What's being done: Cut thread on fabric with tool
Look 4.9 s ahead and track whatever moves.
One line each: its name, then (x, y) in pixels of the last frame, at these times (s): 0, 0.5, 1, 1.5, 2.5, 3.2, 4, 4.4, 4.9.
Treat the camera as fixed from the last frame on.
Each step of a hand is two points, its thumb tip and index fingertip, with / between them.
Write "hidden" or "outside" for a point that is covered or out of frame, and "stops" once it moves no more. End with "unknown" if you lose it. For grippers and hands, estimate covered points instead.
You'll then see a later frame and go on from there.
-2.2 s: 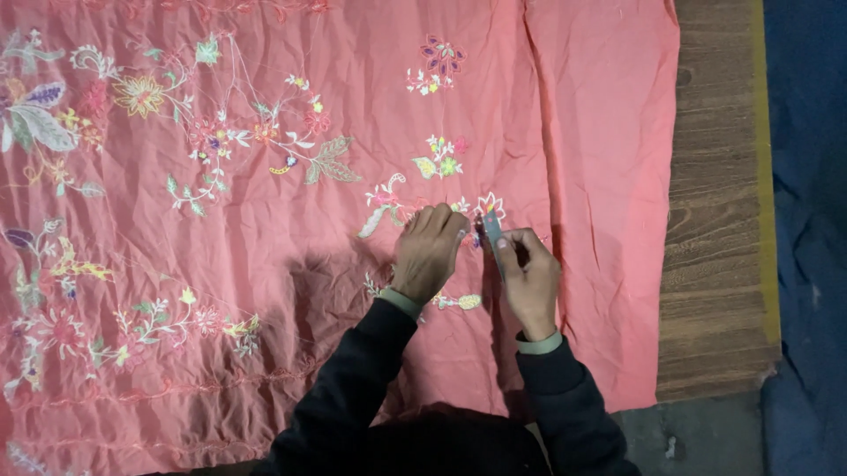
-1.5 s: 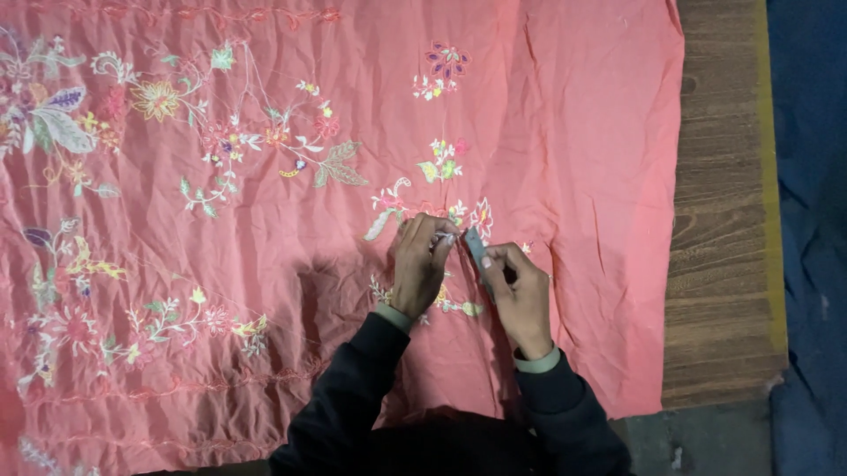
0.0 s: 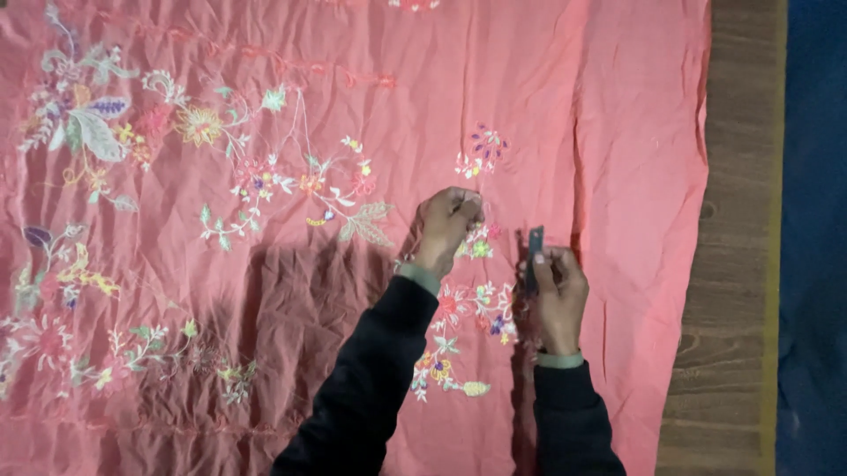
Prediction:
small metal cutting blade: (535, 247) (488, 191) (514, 250) (544, 276) (314, 445) (288, 381) (313, 185) (372, 64) (67, 59)
bunch of loose white threads: (472, 200) (456, 211) (473, 211) (355, 278) (214, 443) (98, 371) outside outside outside
left hand: (476, 204)/(480, 207) (457, 212)/(468, 208) (479, 221)/(477, 199) (357, 277)/(356, 274) (224, 449)/(228, 431) (136, 276)/(138, 274) outside outside outside
right hand: (541, 258)/(539, 256) (501, 199)/(494, 193) (526, 262)/(521, 254) (548, 286)/(551, 283) (324, 454)/(325, 437) (293, 396)/(291, 392) (318, 210)/(316, 210) (374, 66)/(388, 75) (93, 78)/(96, 76)

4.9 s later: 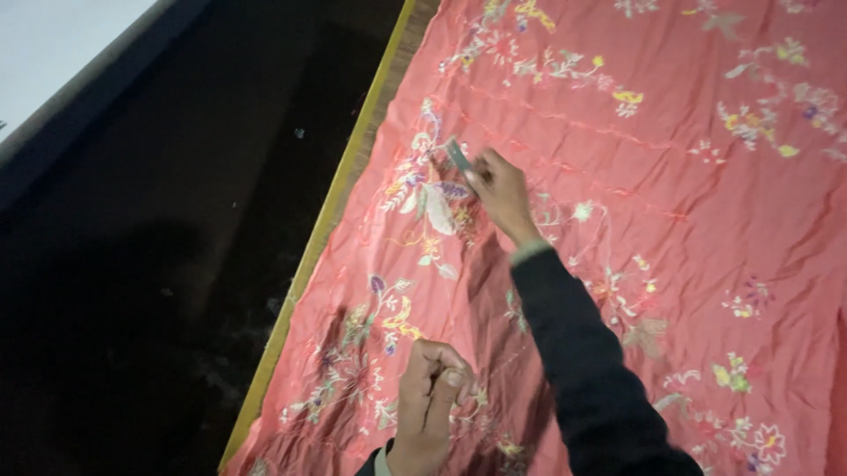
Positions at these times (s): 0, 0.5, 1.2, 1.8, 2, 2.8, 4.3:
small metal cutting blade: (459, 159) (440, 251) (272, 446) (337, 452) (411, 411) (449, 407) (395, 397)
bunch of loose white threads: (453, 378) (434, 407) outside outside outside (24, 316) hidden
left hand: (454, 366)/(459, 377) (472, 444)/(488, 445) outside outside (1, 361)/(20, 282) outside/(12, 267) (319, 379)/(306, 369)
right hand: (469, 175)/(479, 176) (449, 264)/(455, 265) (279, 453)/(282, 448) (347, 464)/(346, 458) (418, 428)/(418, 423) (456, 427)/(457, 424) (399, 415)/(399, 411)

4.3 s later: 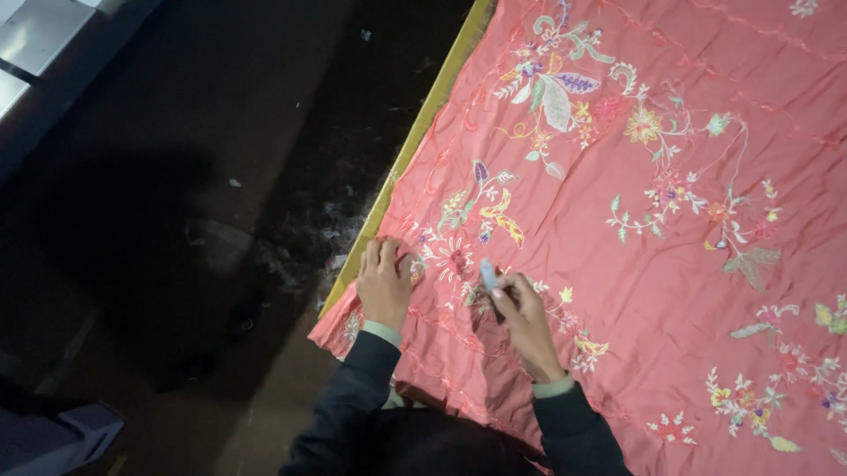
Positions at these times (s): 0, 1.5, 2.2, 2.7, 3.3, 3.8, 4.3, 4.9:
small metal cutting blade: (490, 278) (399, 204) (411, 243) (409, 268) (404, 273) (385, 295) (502, 272) (498, 236)
left hand: (409, 257)/(400, 246) (422, 253)/(417, 250) (411, 259)/(412, 255) (387, 275)/(389, 275) (356, 288)/(359, 283) (358, 277)/(364, 272) (443, 231)/(444, 223) (450, 218)/(447, 213)
right hand: (493, 293)/(492, 290) (407, 209)/(411, 207) (421, 249)/(417, 241) (415, 281)/(416, 275) (410, 286)/(412, 281) (389, 304)/(388, 295) (506, 282)/(505, 278) (500, 246)/(502, 243)

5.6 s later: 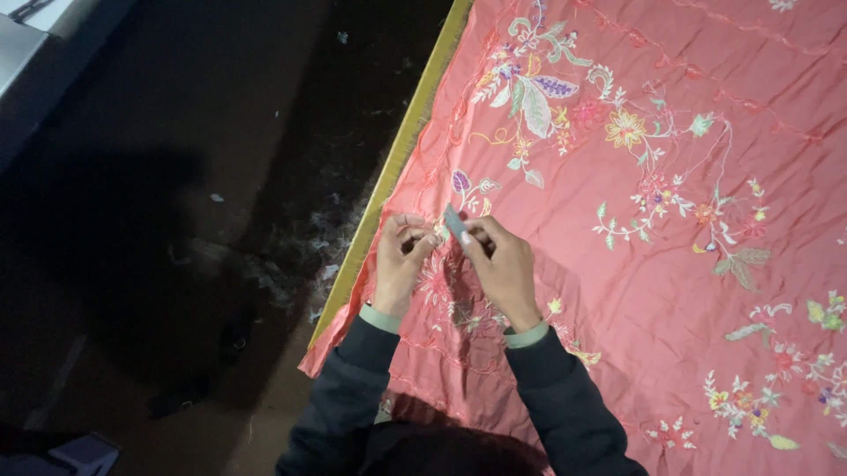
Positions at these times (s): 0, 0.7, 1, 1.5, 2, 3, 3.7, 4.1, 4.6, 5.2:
small metal cutting blade: (457, 226) (442, 230) (444, 232) (431, 250) (421, 248) (451, 306) (698, 333) (777, 327) (807, 335) outside
pink embroidered fabric: (609, 231) (607, 227) (613, 225) (608, 229) (619, 234) (617, 247) (617, 247) (617, 247) (639, 235) outside
left hand: (436, 238)/(422, 220) (437, 245)/(422, 242) (430, 245)/(422, 243) (411, 253)/(385, 260) (392, 251)/(365, 275) (283, 206)/(256, 246) (372, 219)/(346, 140) (551, 230)/(566, 205) (536, 236)/(545, 214) (628, 202)/(625, 190)
right hand: (463, 237)/(461, 230) (453, 237)/(451, 230) (457, 242)/(451, 234) (442, 261)/(438, 252) (427, 259)/(425, 253) (461, 317)/(457, 306) (705, 347)/(701, 350) (784, 344)/(777, 345) (816, 350)/(807, 350) outside/(842, 321)

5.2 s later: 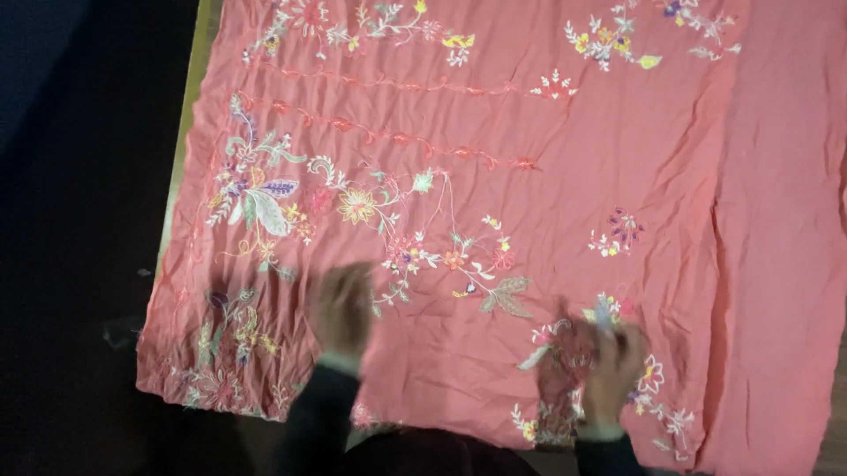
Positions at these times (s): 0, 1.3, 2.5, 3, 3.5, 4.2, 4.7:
small metal cutting blade: (603, 317) (448, 169) (518, 218) (524, 220) (496, 215) (507, 243) (485, 257)
left hand: (372, 281)/(374, 268) (445, 196)/(456, 196) (460, 252)/(459, 235) (482, 254)/(474, 232) (490, 253)/(497, 250) (469, 268)/(474, 263) (469, 269)/(477, 272)
right hand: (606, 327)/(602, 338) (460, 172)/(459, 168) (532, 231)/(525, 223) (532, 237)/(530, 223) (509, 225)/(503, 212) (521, 257)/(516, 244) (499, 277)/(494, 265)

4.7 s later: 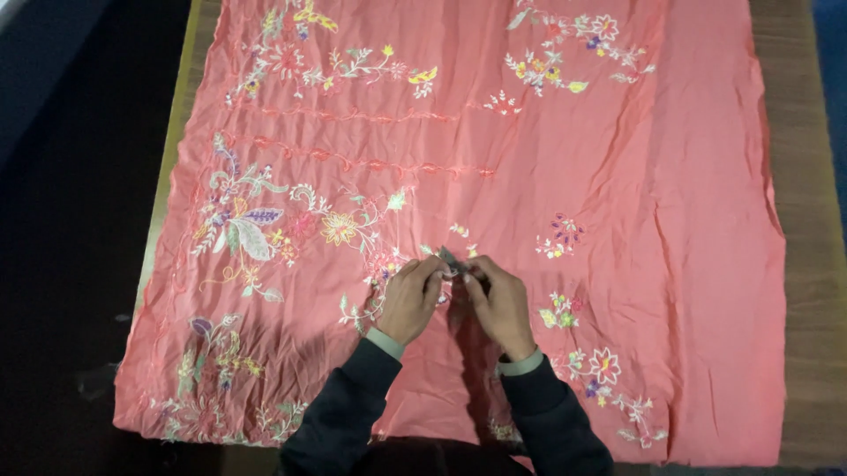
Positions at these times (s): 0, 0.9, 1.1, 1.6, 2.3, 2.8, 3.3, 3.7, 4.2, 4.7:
small metal cutting blade: (453, 260) (398, 278) (423, 263) (427, 255) (416, 260) (406, 267) (418, 263) (432, 243) (445, 241) (381, 253)
left hand: (439, 273)/(447, 275) (375, 265)/(384, 266) (351, 260)/(359, 269) (384, 263)/(389, 264) (397, 266)/(398, 266) (387, 256)/(392, 256) (365, 242)/(371, 241) (396, 251)/(399, 244) (377, 252)/(388, 246) (363, 224)/(366, 211)
right hand: (465, 277)/(461, 267) (406, 294)/(404, 283) (434, 277)/(434, 266) (434, 270)/(433, 259) (428, 269)/(425, 258) (416, 278)/(410, 270) (429, 276)/(426, 271) (436, 259)/(436, 249) (450, 254)/(453, 244) (392, 261)/(390, 256)

